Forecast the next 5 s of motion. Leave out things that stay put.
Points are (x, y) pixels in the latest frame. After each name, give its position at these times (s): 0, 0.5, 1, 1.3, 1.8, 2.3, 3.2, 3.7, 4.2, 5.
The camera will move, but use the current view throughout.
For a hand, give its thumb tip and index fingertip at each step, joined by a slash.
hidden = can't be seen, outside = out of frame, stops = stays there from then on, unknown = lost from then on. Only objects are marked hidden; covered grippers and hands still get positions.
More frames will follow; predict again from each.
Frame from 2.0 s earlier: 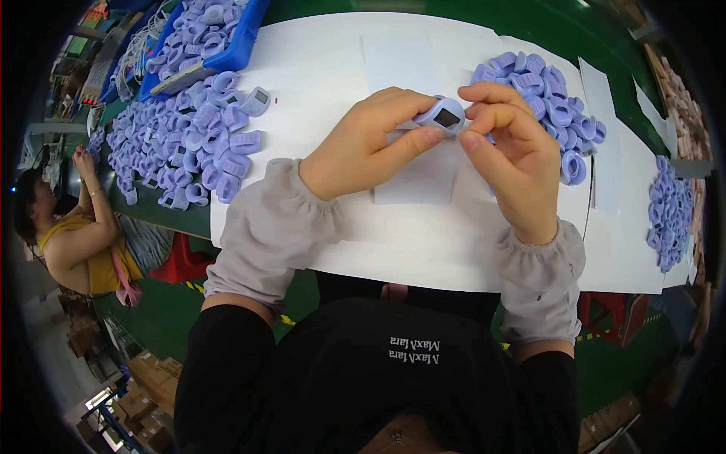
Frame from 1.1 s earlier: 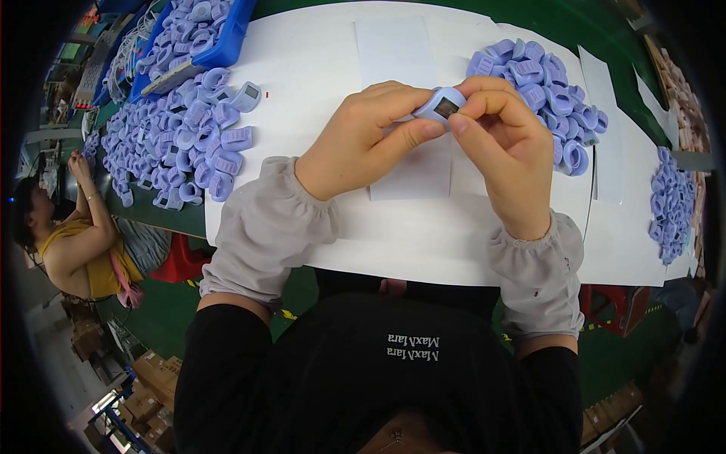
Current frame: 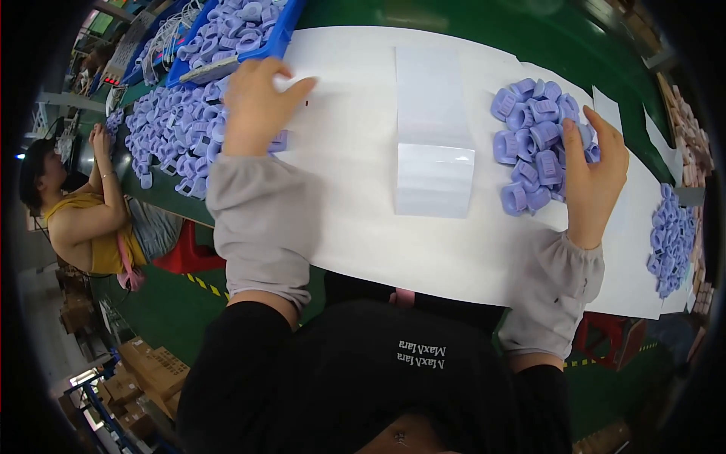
lavender finger counter: (520, 175) (566, 221) stops
lavender finger counter: (362, 96) (447, 100) (447, 106) (441, 96) (440, 95) (436, 93) (463, 129) (463, 133) (464, 133) (479, 137)
glossy sheet of protective films: (433, 136) (433, 136) (433, 136) (432, 142) (439, 139) (438, 142) (440, 146) (446, 157) (447, 157) (456, 146)
left hand: (304, 83)/(287, 77) (440, 111)/(452, 105) (436, 127)/(444, 111) (431, 114)/(439, 96) (430, 116)/(437, 94) (439, 126)/(440, 94) (450, 152)/(454, 126) (449, 152)/(458, 136) (450, 157)/(461, 132) (453, 162)/(463, 128)
right hand: (573, 126)/(583, 110) (462, 153)/(465, 115) (469, 159)/(470, 122) (453, 167)/(449, 148) (466, 154)/(464, 145) (473, 140)/(470, 125) (474, 152)/(479, 144) (473, 151)/(477, 142) (473, 151)/(476, 142) (465, 157)/(467, 121)

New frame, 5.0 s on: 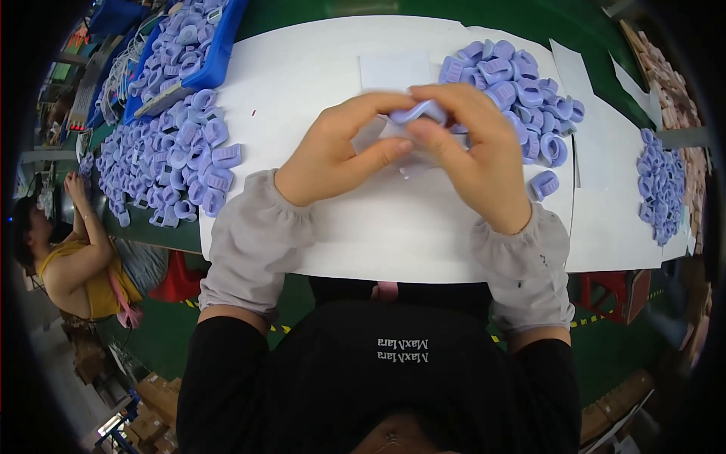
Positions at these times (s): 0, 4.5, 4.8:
lavender finger counter: (227, 157) (240, 135) (400, 91)
glossy sheet of protective films: (397, 127) (368, 85) (368, 85)
left hand: (404, 144)/(409, 107) (235, 150)/(231, 129) (395, 118)/(403, 105)
right hand: (413, 137)/(409, 99) (513, 127)/(515, 52) (399, 127)/(396, 63)

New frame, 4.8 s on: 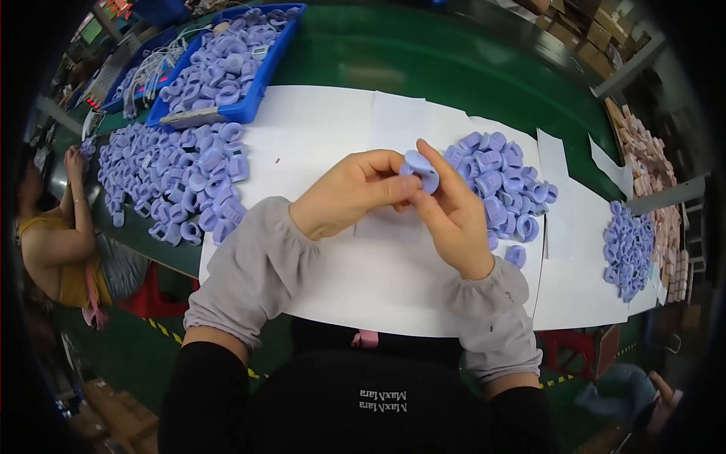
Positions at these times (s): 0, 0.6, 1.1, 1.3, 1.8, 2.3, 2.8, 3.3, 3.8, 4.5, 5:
lavender finger counter: (419, 173) (408, 186) (395, 168) (379, 145) (374, 154) (370, 144) (392, 176) (408, 193) (407, 195) (420, 207) hidden
glossy sheet of protective films: (395, 153) (395, 153) (395, 153) (395, 176) (389, 184) (391, 186) (395, 194) stops
left hand: (410, 194)/(416, 183) (405, 205)/(416, 196) (389, 185)/(407, 173) (380, 164)/(390, 148) (377, 189)/(374, 150) (381, 187)/(385, 145) (394, 196)/(399, 176) (405, 215)/(411, 196) (405, 216)/(410, 199) (409, 234)/(406, 208) (238, 165)/(226, 157)
right hand: (409, 201)/(416, 147) (425, 197)/(415, 164) (420, 207)/(415, 170) (409, 208)/(404, 186) (408, 199)/(403, 189) (405, 199)/(401, 184) (418, 208)/(425, 201) (418, 212)/(423, 206) (416, 212)/(423, 206) (427, 210)/(425, 183) (509, 176)/(524, 151)

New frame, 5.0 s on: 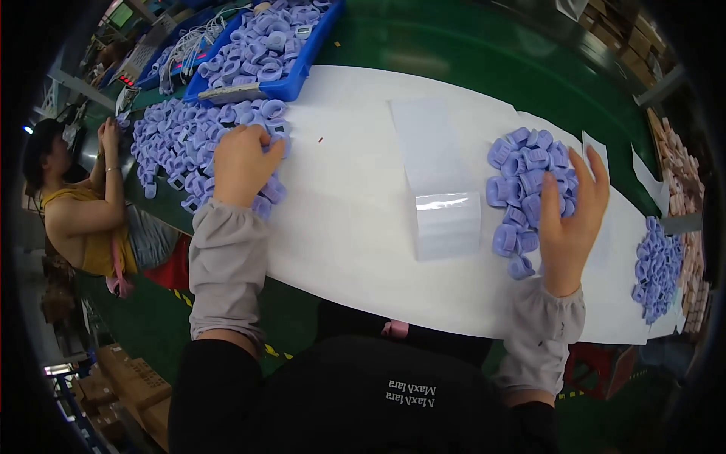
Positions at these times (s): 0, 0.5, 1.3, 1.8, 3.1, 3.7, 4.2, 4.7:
lavender finger counter: (278, 148) (446, 170) (446, 159) (442, 148) (434, 139) (445, 167) (453, 185) (453, 185)
glossy sheet of protective films: (440, 182) (440, 182) (440, 182) (437, 184) (431, 183) (437, 192) stops
left hand: (279, 144)/(266, 135) (447, 186)/(438, 190) (442, 177)/(454, 172) (437, 165)/(448, 152) (434, 178)/(433, 146) (437, 190)/(445, 173) (447, 206)/(445, 193) (446, 206)/(445, 194)
right hand: (555, 177)/(571, 154) (469, 180)/(460, 152) (483, 190)/(490, 156) (454, 195)/(463, 167) (466, 187)/(465, 171) (467, 202)/(473, 198) (461, 202)/(465, 196) unknown

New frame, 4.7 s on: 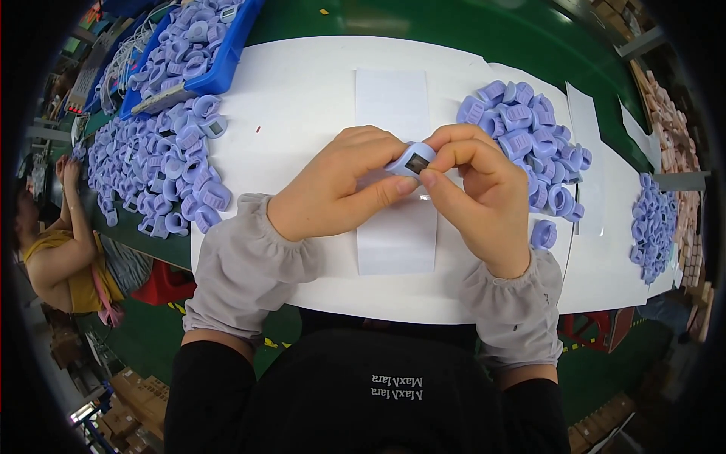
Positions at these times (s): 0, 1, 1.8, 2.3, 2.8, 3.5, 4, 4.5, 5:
lavender finger counter: (414, 161) (431, 167) hidden hidden hidden hidden hidden hidden hidden
lavender finger counter: (214, 126) (214, 126) (415, 128) (398, 125) (380, 110) (391, 128) (417, 155) stops
glossy sheet of protective films: (395, 182) (395, 182) (395, 182) (395, 182) (401, 164) (396, 173) (405, 195) stops
left hand: (409, 188)/(407, 172) (415, 197)/(415, 165) (407, 151)/(426, 132) (386, 147)/(401, 129) (394, 153)/(392, 113) (389, 162)/(395, 130) (407, 180)/(418, 155) (410, 185)/(419, 154) (408, 188)/(420, 155)

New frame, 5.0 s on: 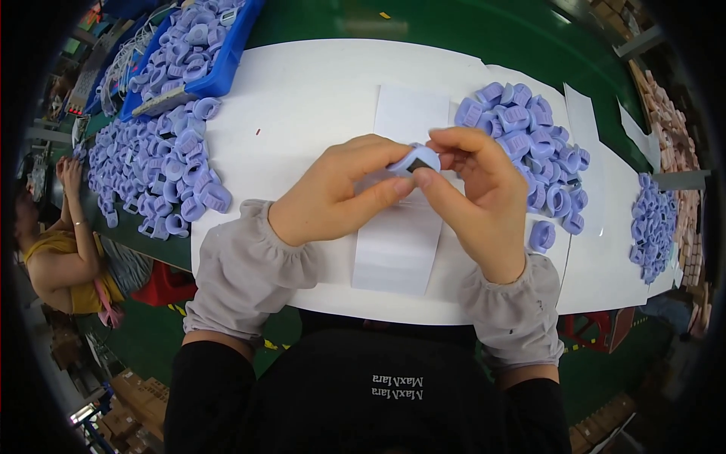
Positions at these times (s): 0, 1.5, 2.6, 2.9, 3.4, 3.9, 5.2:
lavender finger counter: hidden (427, 147) (400, 109) (396, 109) (403, 116) (427, 154) (493, 164)
glossy sheet of protective films: (404, 196) (404, 196) (408, 177) (418, 168) (414, 172) (394, 192) (394, 192)
left hand: (406, 191)/(418, 157) (416, 160)/(433, 141) (395, 129)/(408, 112) (407, 151)/(408, 109) (405, 159)/(411, 115) (419, 180)/(430, 154) (402, 174)/(403, 149)
right hand: (428, 177)/(428, 156) (432, 165)/(431, 109) (414, 194)/(408, 175) (439, 169)/(437, 148) (433, 172)/(437, 166) (439, 176)/(450, 170) (478, 173)/(484, 143)

